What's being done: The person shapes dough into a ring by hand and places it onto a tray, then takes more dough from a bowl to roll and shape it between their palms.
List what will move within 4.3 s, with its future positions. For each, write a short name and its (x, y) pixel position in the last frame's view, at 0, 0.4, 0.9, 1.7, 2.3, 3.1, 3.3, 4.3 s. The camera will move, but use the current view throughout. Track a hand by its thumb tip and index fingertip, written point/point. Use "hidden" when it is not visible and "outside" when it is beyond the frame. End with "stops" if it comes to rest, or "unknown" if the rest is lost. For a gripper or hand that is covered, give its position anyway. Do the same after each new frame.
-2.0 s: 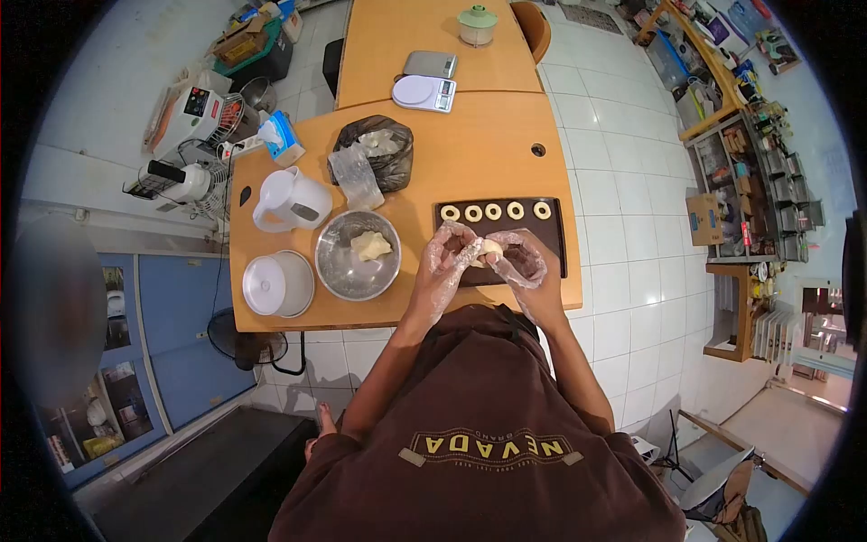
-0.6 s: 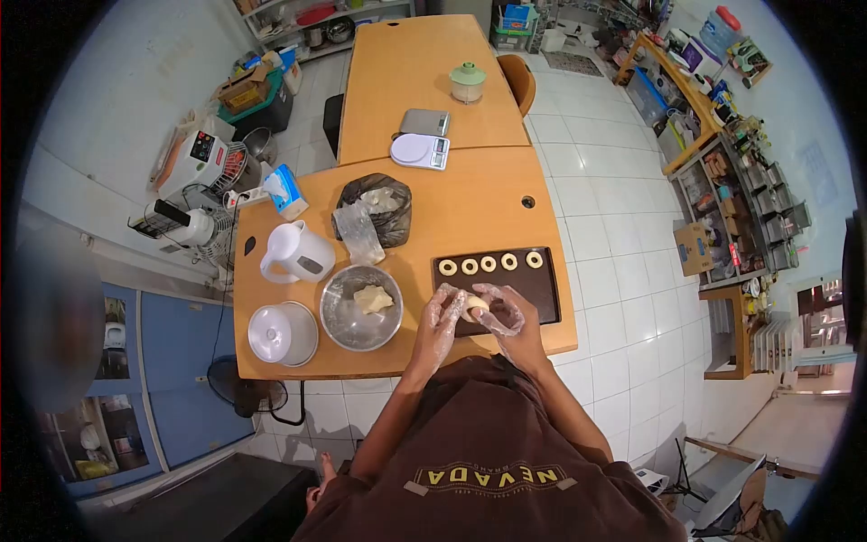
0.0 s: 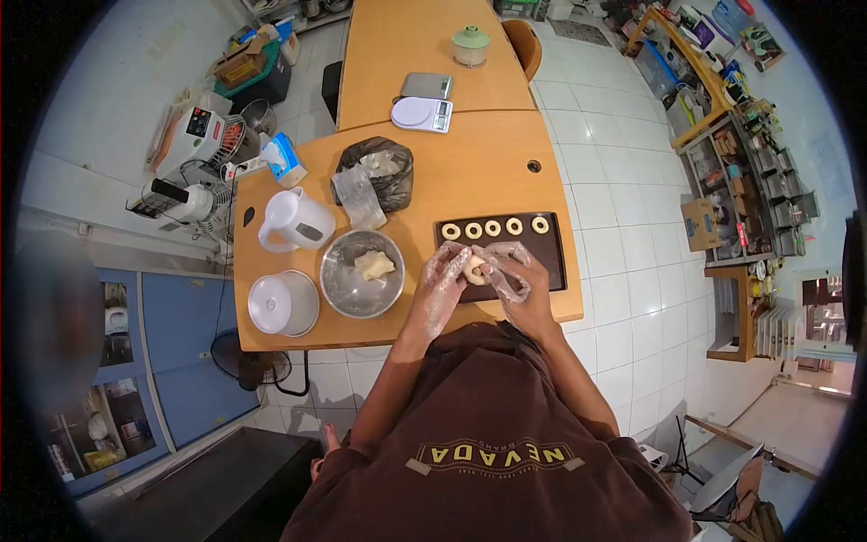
pale dough ring: (475, 270) (486, 266) (488, 264) (494, 264) (491, 279) stops
left hand: (461, 255)/(468, 251) (470, 259)/(479, 257) (481, 259)/(483, 256) (484, 273)/(489, 261) (474, 265)/(491, 265) (475, 270)/(486, 273) stops
right hand: (486, 275)/(481, 253) (489, 270)/(489, 243) (497, 271)/(493, 248) (501, 266)/(502, 250) (501, 279)/(502, 261) (498, 282)/(495, 261) (501, 283)/(494, 260) (502, 285)/(498, 266)

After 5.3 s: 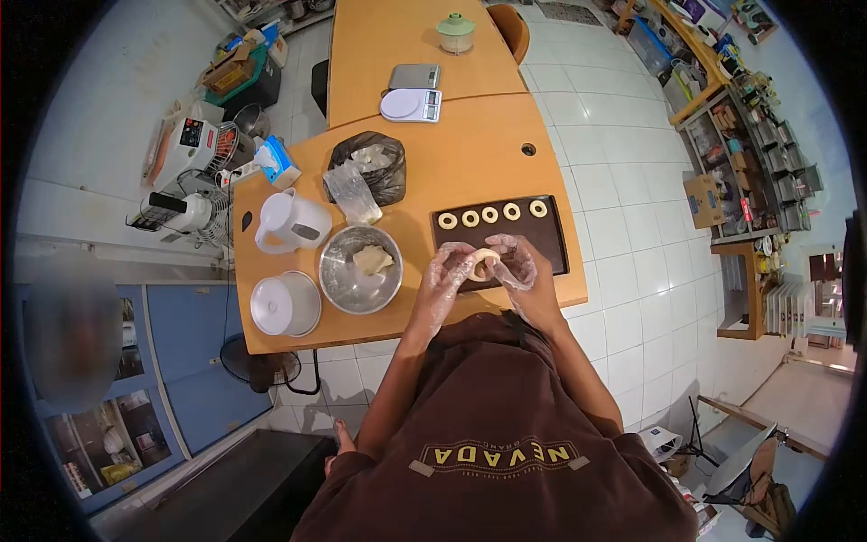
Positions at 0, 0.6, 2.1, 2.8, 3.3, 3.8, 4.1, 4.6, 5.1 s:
pale dough ring: (481, 264) (480, 264) (480, 266) (485, 270) (503, 250) (524, 238) (530, 234) (535, 243) (544, 256)
left hand: (471, 257)/(473, 254) (464, 254)/(468, 253) (486, 273)/(485, 257) (491, 275)/(487, 253) (488, 246)/(489, 242) (510, 231)/(511, 228) (510, 230)/(514, 226) (520, 240)/(524, 234) (523, 254)/(532, 247)
right hand: (491, 264)/(489, 245) (488, 265)/(483, 244) (505, 268)/(503, 246) (503, 265)/(503, 252) (511, 260)/(508, 243) (534, 245)/(531, 228) (541, 235)/(534, 221) (547, 244)/(539, 231) (555, 255)/(548, 240)

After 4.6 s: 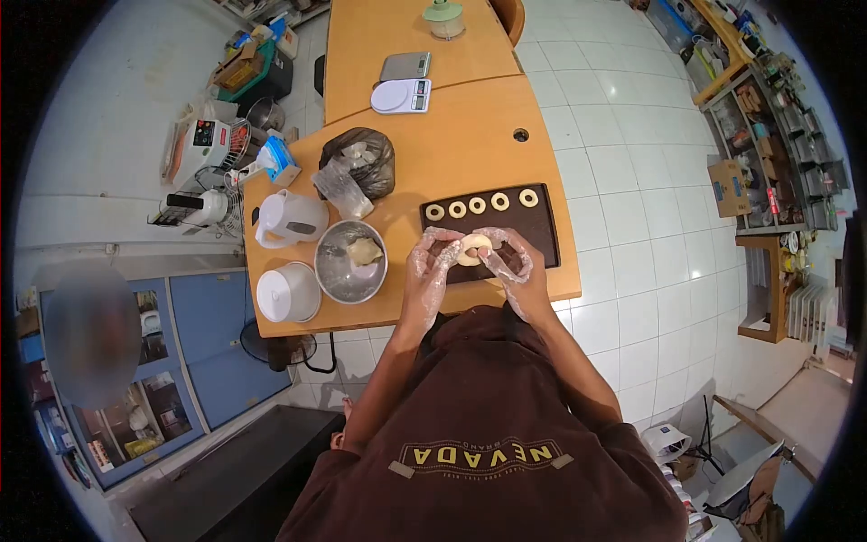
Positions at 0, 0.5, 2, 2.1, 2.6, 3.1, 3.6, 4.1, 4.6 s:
left hand: (456, 246)/(462, 240) (458, 261)/(469, 253) (463, 242)/(467, 239) (467, 243)/(471, 241) (467, 246)/(472, 240) (473, 252)/(476, 237) (469, 246)/(471, 234) (459, 253)/(463, 230) (467, 253)/(467, 233)

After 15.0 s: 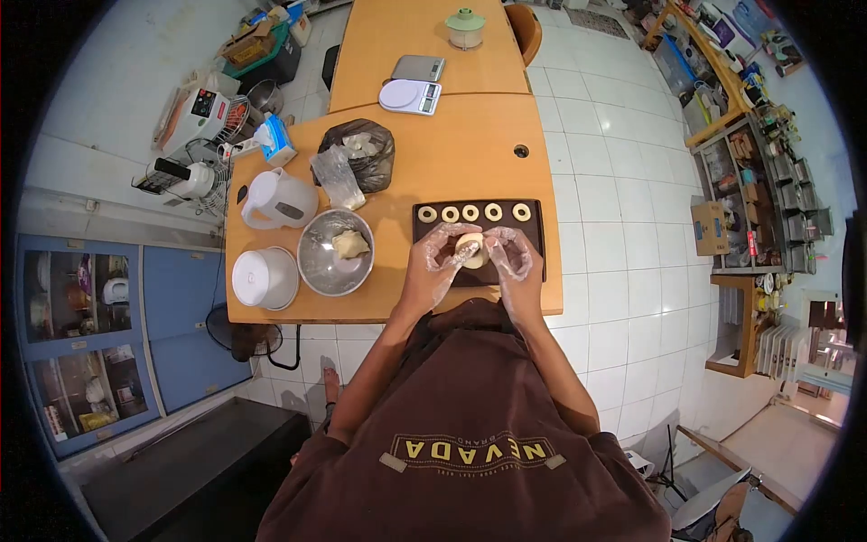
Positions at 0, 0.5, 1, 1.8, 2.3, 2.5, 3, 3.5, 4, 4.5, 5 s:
left hand: (474, 249)/(476, 232) (481, 253)/(483, 237) (475, 245)/(479, 231) (470, 253)/(473, 249) (467, 259)/(472, 251) (467, 260)/(470, 250) (459, 255)/(462, 255) (465, 248)/(467, 243) (456, 241)/(464, 234) (466, 251)/(466, 239) (465, 254)/(468, 248)
right hand: (489, 243)/(488, 236) (492, 242)/(489, 236) (488, 247)/(489, 231) (483, 254)/(479, 238) (479, 261)/(482, 244) (477, 264)/(479, 248) (480, 261)/(477, 251) (481, 255)/(477, 242) (484, 252)/(480, 237) stops

